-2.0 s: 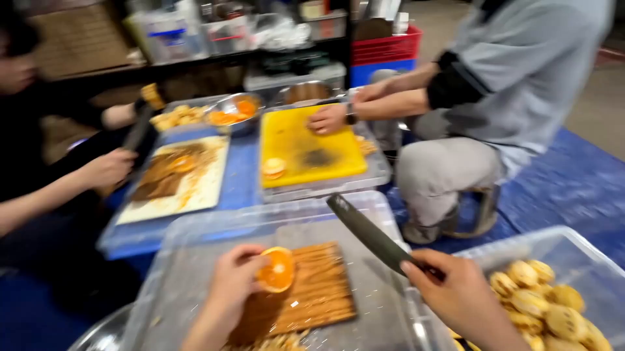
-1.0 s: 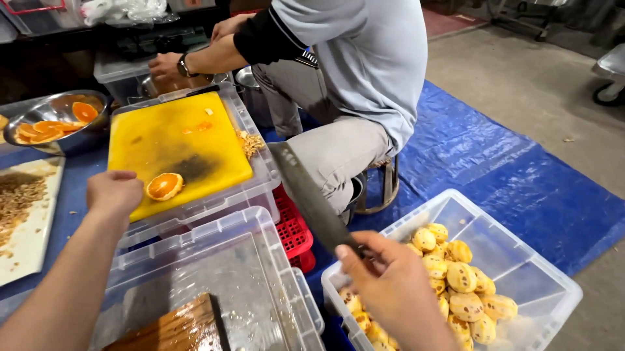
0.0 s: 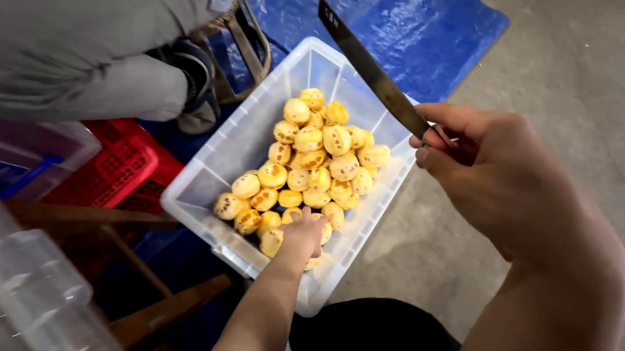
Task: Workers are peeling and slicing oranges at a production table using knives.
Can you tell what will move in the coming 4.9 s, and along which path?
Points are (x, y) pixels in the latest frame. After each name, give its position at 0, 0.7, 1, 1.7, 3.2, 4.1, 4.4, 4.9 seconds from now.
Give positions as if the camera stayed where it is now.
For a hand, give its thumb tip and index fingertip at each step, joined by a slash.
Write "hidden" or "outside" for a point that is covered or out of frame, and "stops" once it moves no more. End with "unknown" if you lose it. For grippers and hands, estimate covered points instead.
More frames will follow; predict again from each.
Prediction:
knife with red handle: (410, 119) (364, 120) (340, 100) outside outside outside outside outside
peeled orange: (317, 230) (311, 224) (306, 182) outside outside outside outside outside
left hand: (306, 245)/(329, 218) (326, 240)/(316, 207) (326, 199)/(297, 168) outside outside outside outside outside
right hand: (420, 152)/(413, 111) (386, 144)/(360, 128) (352, 135)/(323, 103) outside outside outside outside outside

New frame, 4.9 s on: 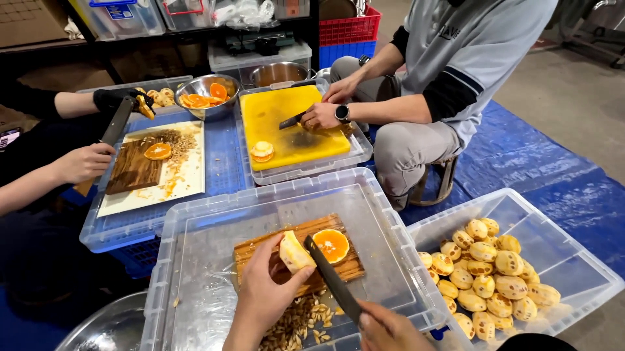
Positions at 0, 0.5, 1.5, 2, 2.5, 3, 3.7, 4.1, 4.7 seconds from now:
knife with red handle: (347, 300) (329, 277) (322, 275) (326, 284) (321, 283) (327, 292) (330, 295) (319, 292) (310, 291)
peeled orange: (296, 253) (301, 253) (303, 252) (304, 253) (301, 253) (280, 263) (284, 255) (281, 257) (279, 261)
left hand: (311, 269)/(287, 235) (311, 264)/(293, 233) (306, 257)/(293, 232) (306, 256)/(292, 234) (302, 257)/(289, 235) (279, 272)/(270, 236) (305, 271)/(286, 228) (295, 275)/(280, 236) (287, 267)/(275, 239)
right hand: (364, 320)/(352, 303) (348, 312)/(340, 285) (332, 299)/(324, 278) (334, 306)/(326, 292) (328, 307)/(327, 288) (334, 310)/(327, 298) (339, 309)/(327, 297) (333, 317)/(324, 300) (328, 321)/(317, 302)

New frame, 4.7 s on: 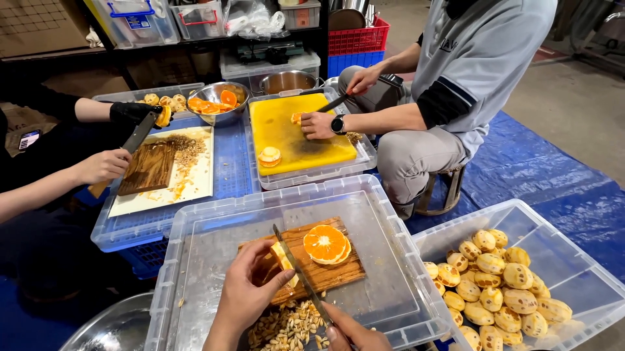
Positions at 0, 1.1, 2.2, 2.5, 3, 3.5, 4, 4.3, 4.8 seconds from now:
knife with red handle: (313, 295) (310, 280) (342, 328) (342, 323) (389, 251) (385, 243) (401, 232) (408, 238) (407, 255)
peeled orange: (283, 264) (289, 260) (269, 248) (270, 259) (258, 266) (247, 274) stops
orange end slice: (338, 252) (338, 252) (338, 252) (338, 252) (338, 252) (338, 252) (346, 244) (353, 248) (321, 227)
round orange slice: (325, 242) (325, 242) (325, 242) (325, 242) (325, 242) (306, 237) (309, 250) stops
round orange slice: hidden (300, 256) (304, 259) (304, 259) (306, 258) (302, 265) (298, 271) stops
left hand: (291, 271)/(280, 242) (297, 271)/(287, 247) (272, 235)/(265, 261) (265, 254)/(262, 286) (320, 242)/(295, 221) (320, 244)/(302, 220) (342, 258)/(342, 230) (343, 256)/(339, 250) (307, 222)/(305, 220)
right hand: (331, 326)/(320, 306) (318, 295)/(307, 280) (355, 341)/(345, 327) (361, 344)/(351, 326) (397, 263)/(384, 243) (390, 246)/(379, 231) (409, 233)/(392, 220) (417, 235)/(400, 225) (413, 260)/(415, 271)

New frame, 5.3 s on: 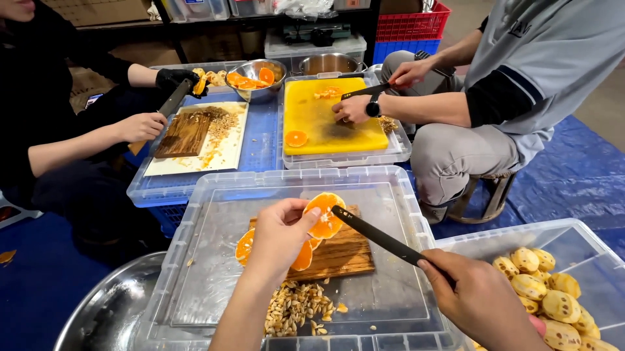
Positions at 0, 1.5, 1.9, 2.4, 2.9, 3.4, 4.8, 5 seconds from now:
knife with red handle: (418, 259) (426, 263) (425, 268) (426, 272) (412, 288) (429, 263) (415, 220) (406, 226)
orange end slice: (324, 214) (330, 222) (324, 214) (312, 213) (285, 243) (304, 262) (321, 129) (321, 129)
round orange slice: (311, 239) (311, 239) (311, 239) (311, 239) (311, 239) (311, 239) (319, 218) (314, 225)
round orange slice: (301, 254) (301, 254) (301, 254) (301, 254) (301, 254) (308, 270) (318, 138) (318, 138)
left hand: (317, 210)/(320, 207) (326, 215)/(329, 215) (317, 208)/(319, 207) (306, 205)/(308, 205) (283, 233)/(289, 232) (302, 263)/(307, 261) (312, 242)/(324, 213) (310, 255)/(319, 210)
right hand: (424, 267)/(423, 274) (432, 273)/(429, 268) (431, 276)/(425, 271) (430, 282)/(422, 277) (419, 297)/(411, 289) (435, 269)/(426, 264) (420, 224)/(414, 231) (411, 229)/(410, 241)

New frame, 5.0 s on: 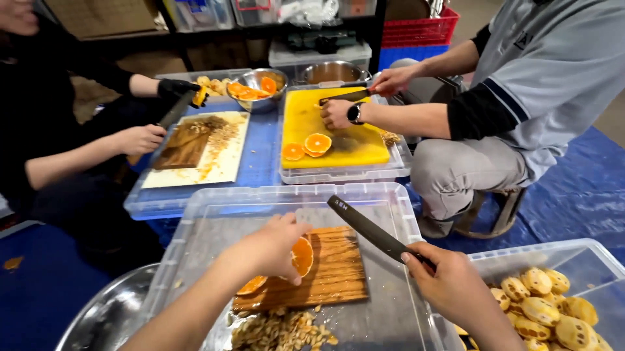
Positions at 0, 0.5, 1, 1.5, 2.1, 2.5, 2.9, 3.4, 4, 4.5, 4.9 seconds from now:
knife with red handle: (402, 253) (405, 262) (386, 279) (388, 281) (392, 282) (397, 284) (387, 285) (396, 280) (398, 282) (394, 292) (395, 284)
round orange slice: (298, 257) (303, 254) (278, 255) (269, 257) (268, 260) (264, 262) (269, 264) (272, 256) (274, 254) (268, 259) (271, 254)
left hand: (298, 284)/(311, 232) (302, 239)/(296, 243) (291, 242)/(299, 237) (290, 242)/(301, 239) (287, 241)/(300, 237) (281, 252)/(293, 231) (290, 242)/(295, 240) (288, 234)/(293, 227) (287, 236)/(290, 219) (283, 239)/(293, 227) (284, 235)/(291, 222)
right hand: (407, 258)/(406, 270) (408, 269)/(403, 276) (391, 284)/(388, 287) (393, 286)/(390, 291) (398, 288)/(391, 283) (402, 290)/(399, 293) (392, 290)/(392, 298) (398, 286)/(397, 289) (398, 286)/(395, 284) (394, 294)/(392, 292) (397, 289)/(397, 290)

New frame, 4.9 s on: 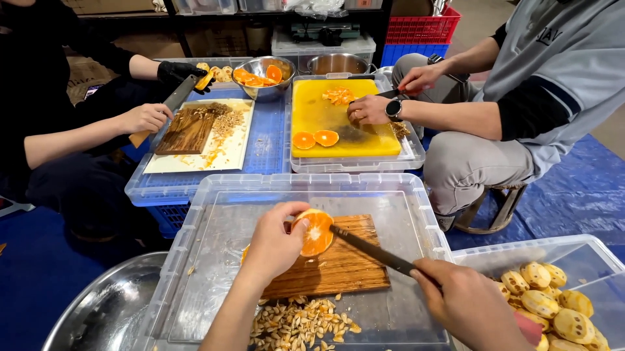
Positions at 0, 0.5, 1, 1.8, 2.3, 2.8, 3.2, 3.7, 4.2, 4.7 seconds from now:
knife with red handle: (415, 271) (408, 275) (400, 276) (400, 276) (410, 272) (417, 265) (405, 270) (412, 277) (410, 291) (382, 251)
round orange slice: (313, 232) (312, 230) (316, 229) (316, 232) (316, 236) (315, 234) (310, 233) (308, 227) (300, 217) (263, 197)
left hand: (305, 219)/(310, 207) (312, 224)/(316, 219) (312, 223)/(313, 222) (313, 227)/(314, 226) (311, 226)/(315, 224) (308, 223)/(313, 221) (299, 224)/(306, 207) (298, 217)/(305, 203) (288, 203)/(293, 194) (242, 187)/(243, 184)
right hand: (418, 276)/(416, 278) (412, 280)/(413, 287) (405, 279)/(402, 289) (402, 277)/(405, 294) (411, 277)/(405, 274) (420, 275)/(413, 270) (407, 278)/(402, 272) (414, 284)/(408, 280) (414, 298)/(406, 291) (386, 254)/(381, 255)

